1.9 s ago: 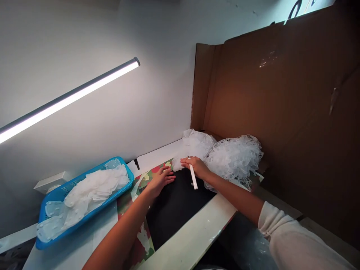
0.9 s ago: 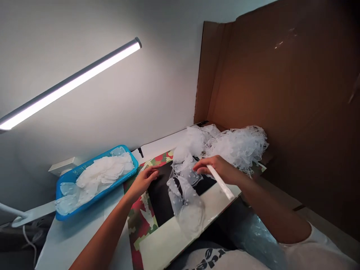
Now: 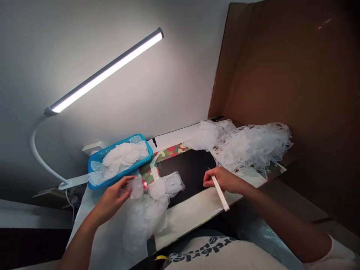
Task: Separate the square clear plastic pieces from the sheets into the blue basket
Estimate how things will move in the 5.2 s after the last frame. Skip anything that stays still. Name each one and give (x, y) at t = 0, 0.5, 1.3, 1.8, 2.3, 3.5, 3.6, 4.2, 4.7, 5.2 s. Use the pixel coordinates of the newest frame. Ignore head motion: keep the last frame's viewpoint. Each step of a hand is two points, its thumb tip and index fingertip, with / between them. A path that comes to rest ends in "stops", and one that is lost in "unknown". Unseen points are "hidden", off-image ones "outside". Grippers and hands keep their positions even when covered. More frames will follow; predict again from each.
white craft knife: (220, 193) (191, 195) (218, 103) (232, 183) (223, 168) (220, 177) (219, 187) (234, 151) (223, 158) (218, 157)
clear plastic sheet of square pieces: (149, 206) (144, 202) (166, 145) (178, 173) (177, 173) (175, 173) (175, 173) (173, 170) (172, 171) (170, 169)
square clear plastic piece: hidden hidden hidden (202, 174) (202, 175) (197, 176) (197, 176) (206, 159) (197, 170) (191, 168)
left hand: (133, 186)/(135, 177) (157, 218)/(155, 195) (126, 141)/(133, 143) (148, 194)/(158, 194) (199, 197)/(202, 184) (196, 201)/(202, 186) (196, 201)/(202, 186) (199, 181)/(202, 180) (203, 171)/(200, 167) (199, 165)/(195, 166)
right hand: (203, 181)/(207, 182) (178, 186)/(176, 185) (199, 97)/(205, 111) (217, 177)/(216, 174) (206, 170)/(203, 172) (204, 184)/(208, 186) (203, 186)/(204, 188) (215, 154)/(222, 158) (208, 161)/(212, 164) (205, 162)/(211, 165)

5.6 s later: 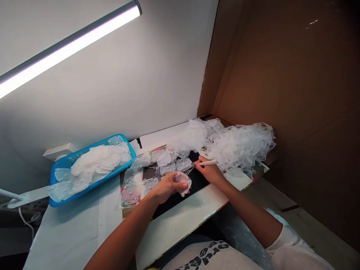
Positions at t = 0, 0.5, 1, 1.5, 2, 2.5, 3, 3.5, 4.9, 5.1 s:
white craft knife: (206, 164) (219, 163) (205, 174) (204, 179) (203, 184) (210, 170) (225, 158) (211, 161) (188, 196) (183, 202)
clear plastic sheet of square pieces: (156, 174) (157, 179) (159, 181) (160, 182) (159, 181) (157, 180) (157, 178) (157, 178) (156, 181) (157, 183)
square clear plastic piece: (184, 165) (184, 165) (184, 165) (184, 165) (184, 165) (183, 166) (193, 162) (189, 184) hidden hidden
left hand: (189, 184)/(187, 181) (191, 184)/(188, 179) (183, 201)/(179, 190) (185, 202)/(185, 186) (183, 201)/(184, 187) (182, 203)/(184, 188) (182, 165)/(187, 173) (189, 177)/(188, 177) (159, 221)/(162, 209) (160, 224)/(163, 209)
right hand: (196, 163)/(199, 167) (202, 166)/(207, 170) (190, 180)/(194, 183) (190, 184)/(194, 187) (190, 185)/(193, 189) (198, 164)/(195, 165) (204, 158)/(203, 164) (196, 164)/(194, 169) (170, 201)/(176, 204) (167, 207)/(173, 210)

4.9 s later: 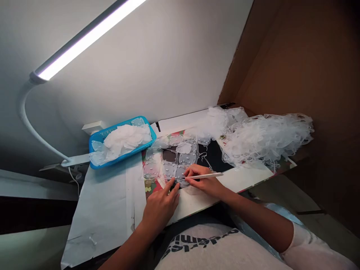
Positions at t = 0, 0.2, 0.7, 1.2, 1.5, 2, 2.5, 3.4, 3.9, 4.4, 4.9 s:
white craft knife: (205, 176) (200, 181) (196, 184) (209, 177) (235, 157) (214, 158) (206, 163) (214, 161) (217, 159) (222, 162) (226, 168)
square clear plastic piece: hidden hidden hidden hidden hidden hidden hidden (179, 185) (186, 170) (153, 141) hidden
square clear plastic piece: hidden hidden hidden hidden hidden hidden hidden (179, 184) (186, 169) (153, 141) hidden
square clear plastic piece: (182, 174) (182, 174) (182, 174) (186, 171) (200, 157) (188, 175) (189, 182) (183, 173) (185, 172) (153, 142) hidden
left hand: (175, 194)/(178, 185) (176, 197)/(179, 185) (174, 198)/(179, 185) (172, 198)/(179, 186) (175, 187)/(179, 185) (190, 174)/(189, 175) (188, 176)/(186, 181) (192, 167)/(184, 167) (196, 173)/(188, 166) (155, 133)/(154, 137) (147, 125)/(147, 125)
right hand: (187, 178)/(193, 182) (184, 183)/(190, 187) (183, 184)/(186, 188) (194, 170)/(193, 173) (213, 153)/(219, 158) (195, 159)/(198, 162) (191, 161)/(192, 164) (197, 164)/(200, 167) (199, 161)/(203, 166) (202, 165)/(206, 170) (209, 172)/(214, 175)

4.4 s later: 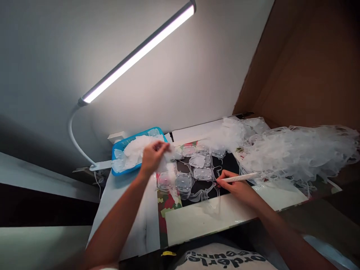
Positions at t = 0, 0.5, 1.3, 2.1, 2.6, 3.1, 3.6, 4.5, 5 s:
white craft knife: (239, 178) (244, 185) (223, 182) (225, 195) (243, 178) (227, 163) (227, 165) (232, 168) (229, 166)
square clear plastic piece: (203, 174) (203, 174) (203, 174) (199, 175) (209, 164) (212, 177) (216, 183) (184, 167) (171, 161)
square clear plastic piece: (197, 160) (197, 160) (197, 160) (197, 160) (197, 160) (197, 160) (197, 160) (203, 161) (173, 150)
left hand: (169, 144)/(168, 148) (162, 137)/(161, 136) (204, 206)/(202, 190) (198, 205)/(201, 191) (206, 168)/(210, 176) (211, 173)/(210, 174) (207, 183)/(210, 186) (203, 168)/(202, 165) (176, 153)/(175, 152)
right hand: (216, 179)/(221, 185) (224, 188)/(230, 192) (206, 186)/(211, 190) (210, 178)/(205, 179) (218, 174)/(221, 179) (210, 164)/(211, 167) (211, 163)/(212, 167) (214, 166)/(217, 171) (211, 163)/(214, 167)

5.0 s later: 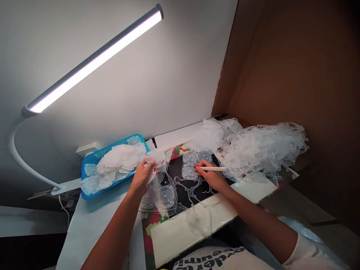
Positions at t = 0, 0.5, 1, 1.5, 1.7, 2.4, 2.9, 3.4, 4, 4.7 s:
white craft knife: (212, 169) (192, 168) (220, 174) (224, 182) (225, 183) (226, 179) (229, 182) (229, 187) (236, 188) (216, 221)
square clear plastic piece: (153, 173) (159, 178) (164, 202) (171, 207) (171, 208) (172, 213) (172, 211) (172, 206) (175, 205) (178, 204)
square clear plastic piece: (156, 158) (162, 161) (176, 175) (181, 180) (183, 181) (188, 180) (188, 182) (187, 185) (123, 147) hidden
left hand: (159, 162)/(158, 160) (165, 165)/(162, 164) (175, 180)/(175, 175) (182, 184)/(182, 179) (183, 187)/(183, 180) (186, 194)/(187, 177) (185, 191)/(184, 178) (181, 184)/(183, 188) (123, 138)/(121, 146) (182, 182)/(176, 181)
right hand: (196, 167)/(198, 171) (178, 170)/(182, 174) (197, 172)/(201, 180) (197, 179)/(199, 185) (198, 180)/(199, 186) (202, 176)/(205, 183) (202, 178)/(206, 186) (201, 184)/(203, 191) (206, 182)/(207, 188) (191, 197)/(185, 187)

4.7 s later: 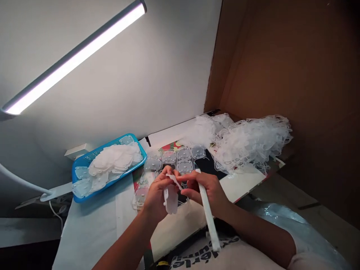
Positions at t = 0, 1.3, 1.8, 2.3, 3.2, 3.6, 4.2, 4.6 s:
white craft knife: (208, 211) (211, 207) (214, 164) (210, 159) (191, 160) (164, 156) (168, 145) (211, 166)
clear plastic sheet of square pieces: (172, 173) (172, 173) (174, 178) (172, 181) (169, 186) (169, 189) (167, 186) (168, 180)
left hand: (175, 177)/(169, 177) (144, 156)/(147, 150) (163, 203)/(169, 188) (159, 218)/(161, 198) (127, 237)/(125, 219) (131, 225)/(129, 222) (127, 202)/(131, 199) (193, 197)/(189, 179)
right hand: (183, 191)/(178, 182) (198, 197)/(193, 193) (208, 158)/(214, 159) (207, 155)/(211, 154) (184, 155)/(189, 155) (161, 157)/(160, 151) (164, 142)/(164, 140) (192, 166)/(189, 169)

